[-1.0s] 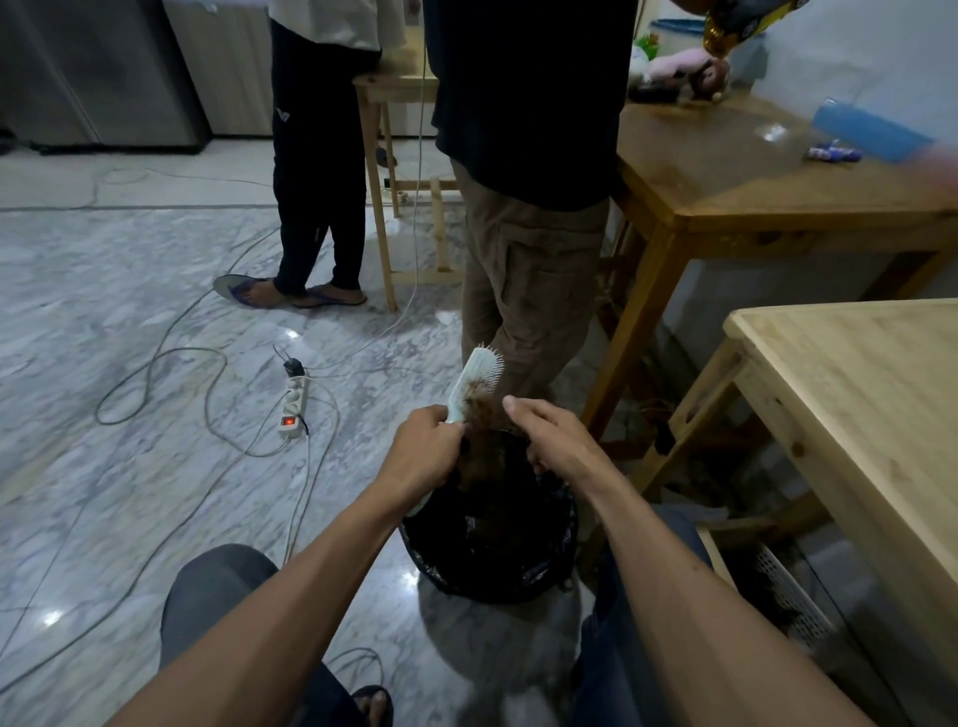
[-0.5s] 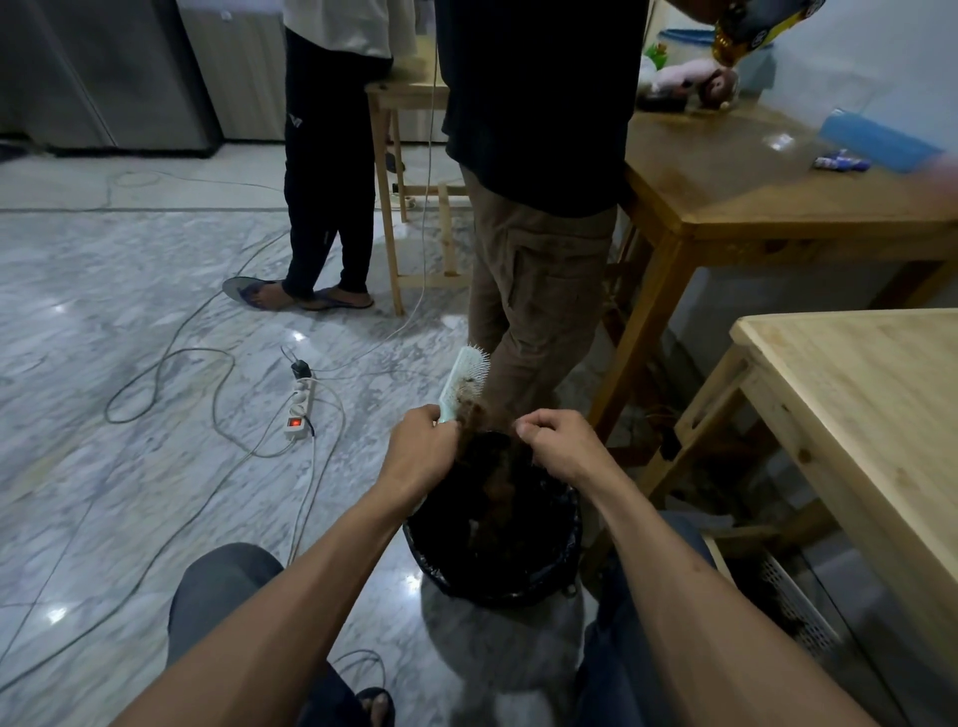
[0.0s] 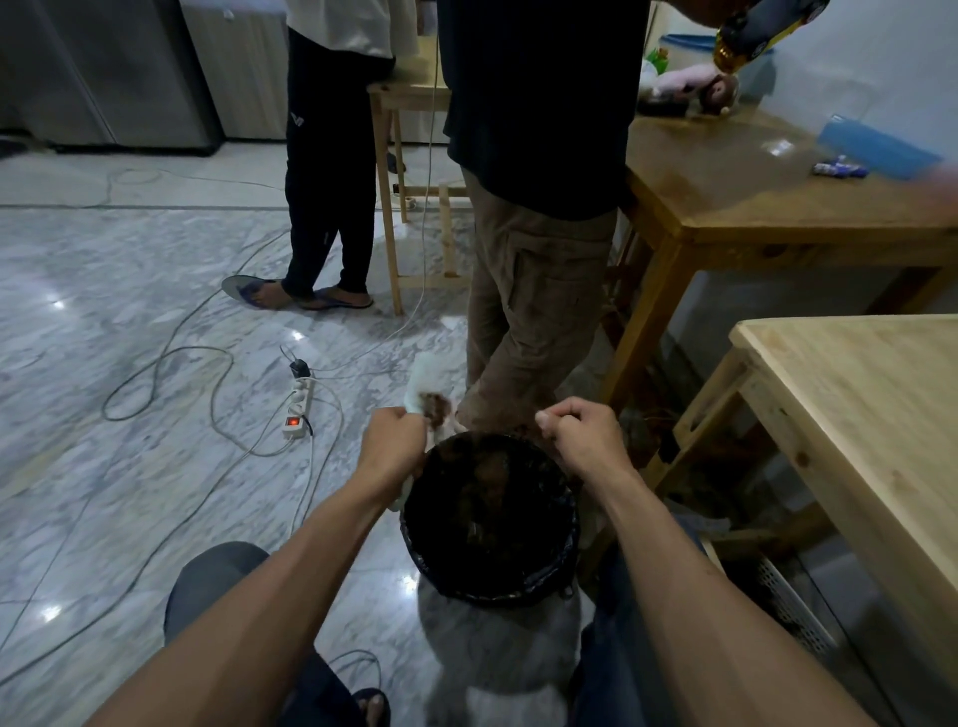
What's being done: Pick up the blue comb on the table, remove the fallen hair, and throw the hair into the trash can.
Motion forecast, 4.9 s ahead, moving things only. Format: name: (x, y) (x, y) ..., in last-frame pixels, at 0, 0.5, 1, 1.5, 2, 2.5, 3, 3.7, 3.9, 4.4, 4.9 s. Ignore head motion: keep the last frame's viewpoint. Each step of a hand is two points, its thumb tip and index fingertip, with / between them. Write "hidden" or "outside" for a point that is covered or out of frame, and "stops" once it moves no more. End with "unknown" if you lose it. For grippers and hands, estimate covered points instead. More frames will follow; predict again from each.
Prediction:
light blue comb: (422, 393) (476, 383) (482, 385) (471, 379) (490, 391) (479, 393) (483, 395) (462, 395) (474, 394) (535, 343) (946, 331)
clump of brown hair: (434, 406) (480, 430) (485, 434) (481, 483) (481, 483) (481, 483) hidden hidden hidden hidden hidden
left hand: (419, 429)/(420, 437) (461, 417)/(472, 418) (465, 419)/(482, 410) (458, 411)/(470, 410) (464, 423)/(468, 410) (455, 423)/(457, 407) (443, 431)/(461, 401) (435, 425)/(446, 412) (455, 430)/(456, 413) (509, 408)/(515, 379) (836, 433)/(848, 372)
right hand: (538, 413)/(534, 425) (490, 403)/(493, 410) (486, 408)/(492, 404) (519, 415)/(510, 436) (488, 401)/(493, 424) (513, 435)/(514, 396) (494, 410)/(490, 419) (504, 391)/(500, 409) (500, 381)/(495, 393) (576, 317)/(571, 327) outside

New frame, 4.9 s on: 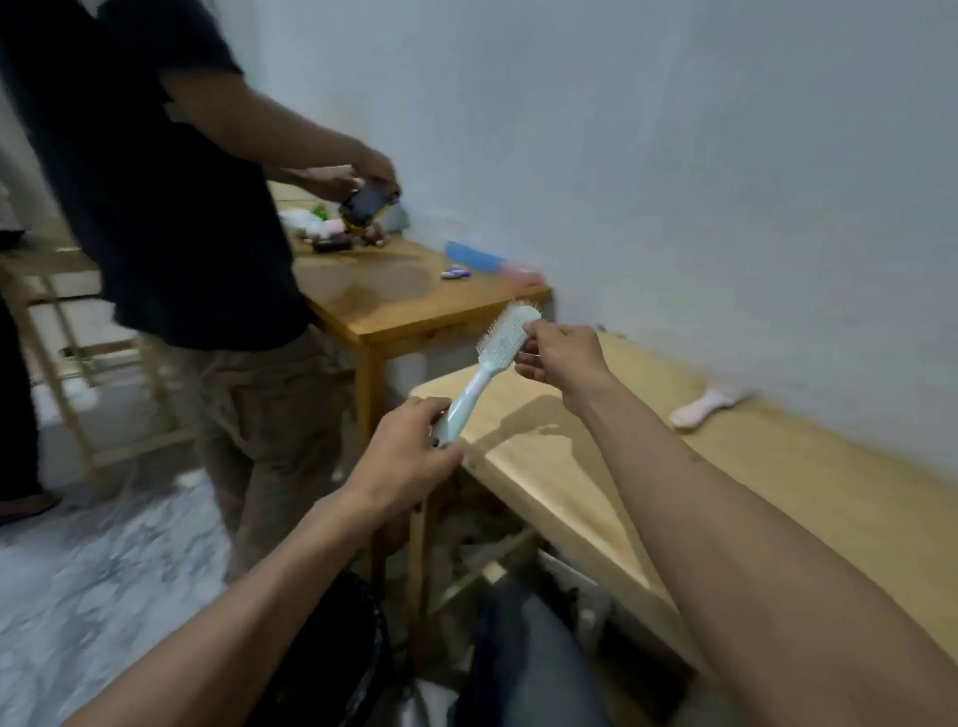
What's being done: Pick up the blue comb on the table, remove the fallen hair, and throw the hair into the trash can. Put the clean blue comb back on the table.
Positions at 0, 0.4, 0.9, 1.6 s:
light blue comb: (491, 364) (708, 411) (763, 433) (774, 432)
left hand: (462, 441)/(459, 402) (691, 453)/(681, 432) (747, 457)/(738, 455) (781, 462)/(761, 398)
right hand: (526, 328)/(519, 341) (759, 378)/(751, 391) (809, 423)/(803, 428) (825, 414)/(812, 423)

